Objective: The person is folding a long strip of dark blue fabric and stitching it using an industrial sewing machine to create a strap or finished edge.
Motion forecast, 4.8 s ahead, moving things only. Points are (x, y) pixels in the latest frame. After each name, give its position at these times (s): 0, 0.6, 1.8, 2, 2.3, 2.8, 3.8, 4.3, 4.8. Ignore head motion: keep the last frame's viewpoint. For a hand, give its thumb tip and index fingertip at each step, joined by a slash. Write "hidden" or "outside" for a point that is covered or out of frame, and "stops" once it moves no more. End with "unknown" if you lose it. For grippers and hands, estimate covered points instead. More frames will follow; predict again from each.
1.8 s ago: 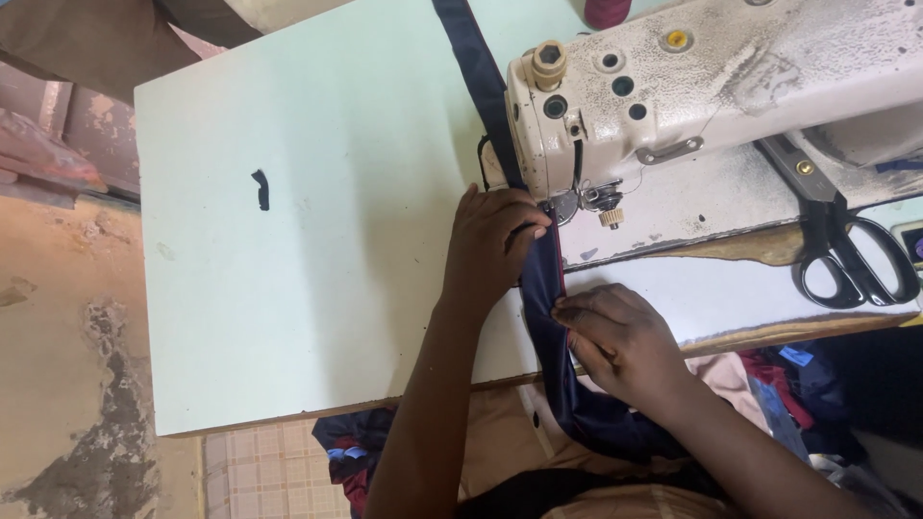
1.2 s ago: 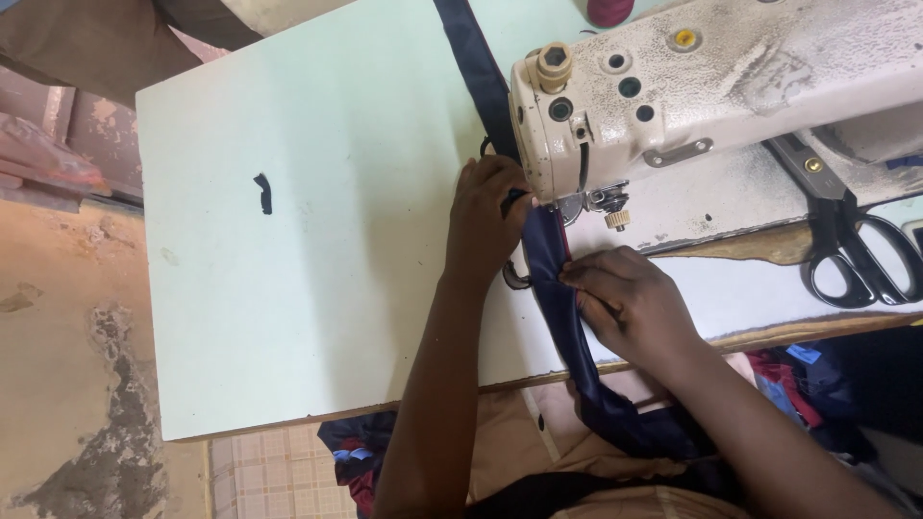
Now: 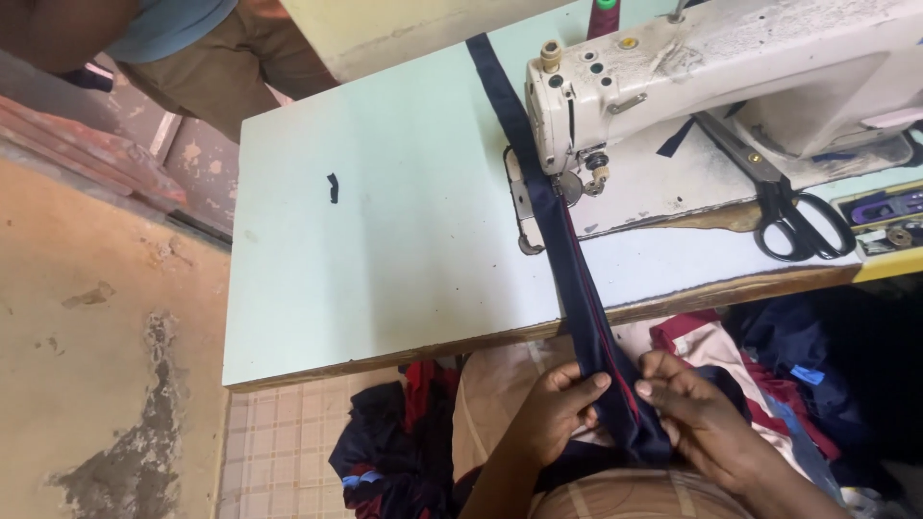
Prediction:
long navy fabric strip with red edge: (565, 259) (563, 252) (566, 240) (564, 246) (566, 252) (562, 246) (565, 232) (558, 223) (564, 230)
left hand: (609, 379)/(607, 382) (613, 379)/(613, 387) (560, 209)/(564, 214) (561, 220)/(565, 214) (568, 234)/(568, 196) (567, 220)/(558, 192) (577, 242)/(570, 210) (569, 187)/(543, 155) (592, 268)/(565, 274)
right hand: (638, 387)/(641, 374) (615, 372)/(603, 352) (610, 331)/(597, 326) (594, 356)/(586, 350) (590, 352)/(578, 351) (591, 336)/(577, 329) (595, 315)/(578, 304) (571, 243)/(562, 240) (591, 341)/(601, 305)

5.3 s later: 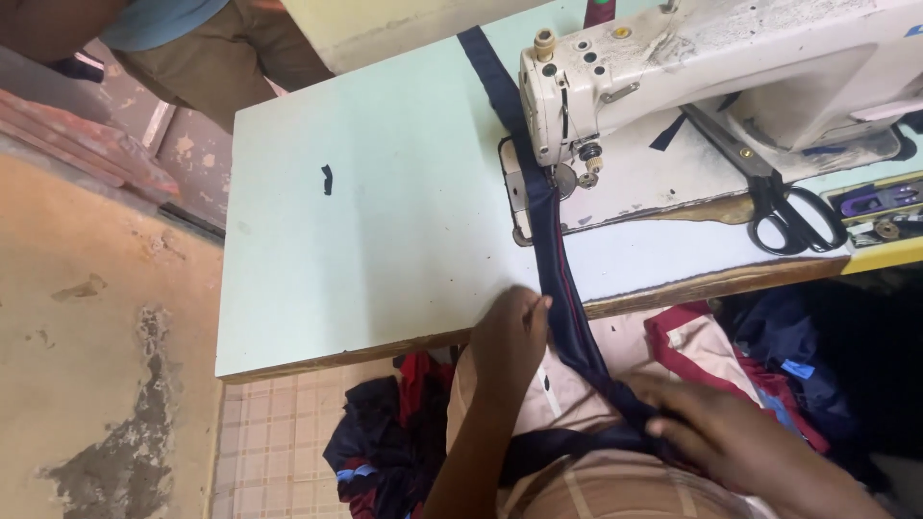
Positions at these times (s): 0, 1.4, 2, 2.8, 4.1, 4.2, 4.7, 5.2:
long navy fabric strip with red edge: (551, 259) (559, 242) (562, 248) (561, 240) (556, 232) (555, 237) (550, 209) (545, 205)
left hand: (545, 302)/(535, 322) (604, 383)/(579, 404) (557, 229)/(561, 203) (571, 248)/(565, 216) (551, 207)/(553, 204) (565, 227)/(557, 202) (562, 213)/(553, 188) (559, 177)/(532, 151)
right hand: (654, 428)/(627, 382) (604, 371)/(594, 353) (588, 359)/(580, 345) (584, 350)/(573, 350) (577, 282)/(562, 281) (580, 285)/(564, 280) (568, 263)/(559, 258) (567, 213)/(560, 201)

